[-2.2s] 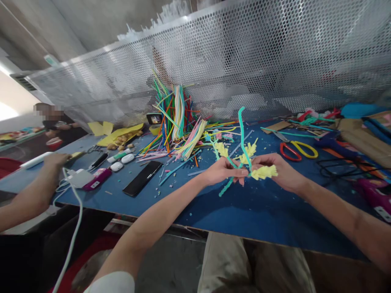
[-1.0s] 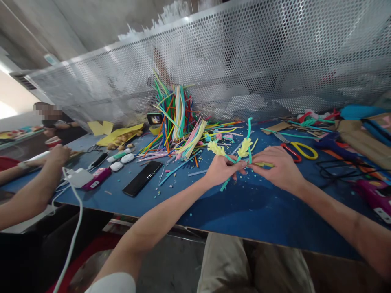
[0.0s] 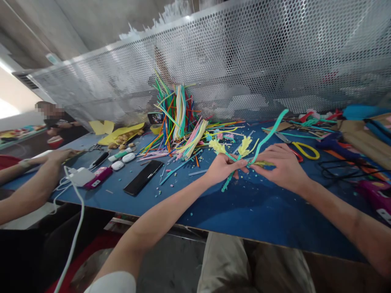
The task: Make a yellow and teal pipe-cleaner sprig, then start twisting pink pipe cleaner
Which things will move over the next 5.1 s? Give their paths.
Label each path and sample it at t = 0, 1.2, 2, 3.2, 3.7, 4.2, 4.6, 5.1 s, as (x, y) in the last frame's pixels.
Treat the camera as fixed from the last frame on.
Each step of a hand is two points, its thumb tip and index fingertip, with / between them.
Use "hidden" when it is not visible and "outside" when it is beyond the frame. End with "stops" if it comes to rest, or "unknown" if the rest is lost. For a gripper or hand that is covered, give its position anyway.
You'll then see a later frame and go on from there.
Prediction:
yellow and teal pipe-cleaner sprig: (237, 160) (239, 157) (240, 157) (245, 165) (242, 165) (239, 165) (239, 172) (238, 171)
left hand: (248, 162)/(247, 172) (247, 158)/(249, 168) (246, 159)/(247, 170) (252, 172)/(249, 179) (253, 177)/(246, 182) (255, 174)/(250, 181) (245, 174)/(249, 172) (238, 170)/(244, 167)

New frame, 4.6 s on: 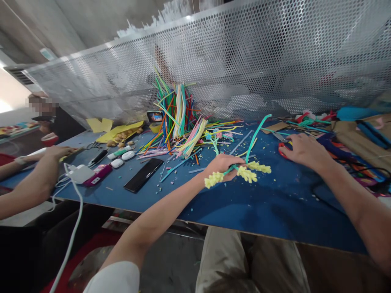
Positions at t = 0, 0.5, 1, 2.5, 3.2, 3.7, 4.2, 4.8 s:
yellow and teal pipe-cleaner sprig: (237, 169) (236, 169) (239, 171) (227, 158) (228, 159) (232, 164) (233, 164) (235, 163)
scissors with red and yellow handles: (284, 146) (285, 147) (288, 149) (275, 165) (271, 167) (273, 142) (293, 150) (293, 150)
left hand: (243, 171)/(247, 169) (237, 168)/(242, 164) (244, 169)/(246, 169) (236, 159)/(230, 162) (239, 162)/(232, 166) (238, 162)/(240, 159) (238, 162)/(240, 160) (241, 164)/(244, 156)
right hand: (279, 148)/(286, 141) (284, 151)/(295, 147) (285, 152)/(296, 152) (269, 178)/(261, 173) (263, 180)/(262, 179) (266, 153)/(274, 153) (271, 158)/(264, 142) (251, 166)/(245, 159)

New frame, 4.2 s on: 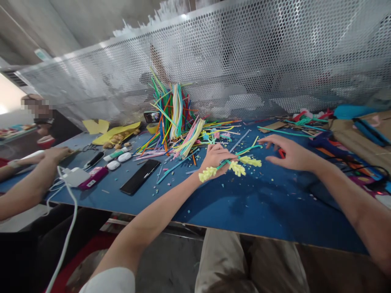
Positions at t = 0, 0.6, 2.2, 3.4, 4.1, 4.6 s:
yellow and teal pipe-cleaner sprig: (231, 164) (233, 163) (235, 160) (235, 157) (236, 155) (236, 153)
left hand: (235, 163)/(238, 160) (238, 164)/(241, 157) (241, 165)/(239, 163) (240, 157)/(238, 156) stops
right hand: (269, 158)/(262, 142) (248, 166)/(243, 159) (247, 161)/(247, 163) (245, 160)/(245, 155) (249, 159)/(247, 155) (247, 161)/(245, 157)

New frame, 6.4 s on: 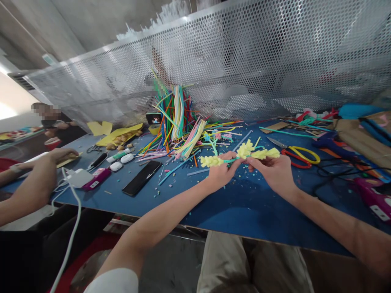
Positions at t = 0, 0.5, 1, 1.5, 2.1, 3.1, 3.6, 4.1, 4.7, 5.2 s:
left hand: (242, 159)/(240, 163) (244, 160)/(241, 166) (243, 161)/(240, 164) (241, 160)/(241, 163) (244, 160)/(241, 163) (245, 160)/(244, 168) (245, 160)/(244, 171) (242, 155)/(244, 158) stops

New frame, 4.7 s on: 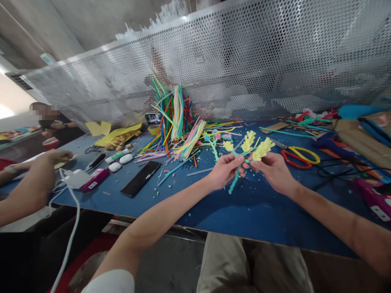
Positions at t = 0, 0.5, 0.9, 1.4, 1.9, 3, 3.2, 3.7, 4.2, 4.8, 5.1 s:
yellow and teal pipe-cleaner sprig: (244, 155) (243, 155) (244, 156) (243, 154) (241, 153) (244, 157) (242, 155) (233, 148) (232, 147) (246, 154) (249, 152)
left hand: (244, 158)/(244, 164) (243, 158)/(243, 162) (244, 159)/(244, 162) (242, 157)/(241, 159) (242, 156)/(241, 159) (246, 164)/(246, 160) (244, 160)/(243, 158) (236, 152)/(236, 152) (234, 151)/(234, 150) (247, 160)/(245, 161) (241, 155)/(242, 155)
right hand: (251, 164)/(251, 162) (251, 165)/(252, 161) (252, 166)/(252, 161) (251, 164)/(253, 163) (251, 162)/(251, 161) (255, 156)/(254, 157) (254, 156)/(252, 157) (241, 179)/(242, 179) (243, 176)/(242, 179) unknown

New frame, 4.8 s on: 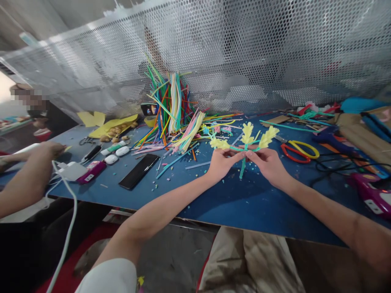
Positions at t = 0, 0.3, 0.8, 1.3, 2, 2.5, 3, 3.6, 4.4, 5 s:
yellow and teal pipe-cleaner sprig: (246, 148) (249, 146) (248, 149) (246, 151) (236, 151) (246, 166) (244, 164) (241, 163) (240, 167) (242, 167)
left hand: (247, 154)/(245, 155) (241, 149)/(242, 149) (241, 156)/(243, 155) (240, 162)/(239, 165) (237, 148)/(239, 153) (244, 157)/(246, 156) (237, 156)/(241, 150) (235, 154)/(241, 147) (235, 158)/(242, 152) (236, 157)/(240, 153)

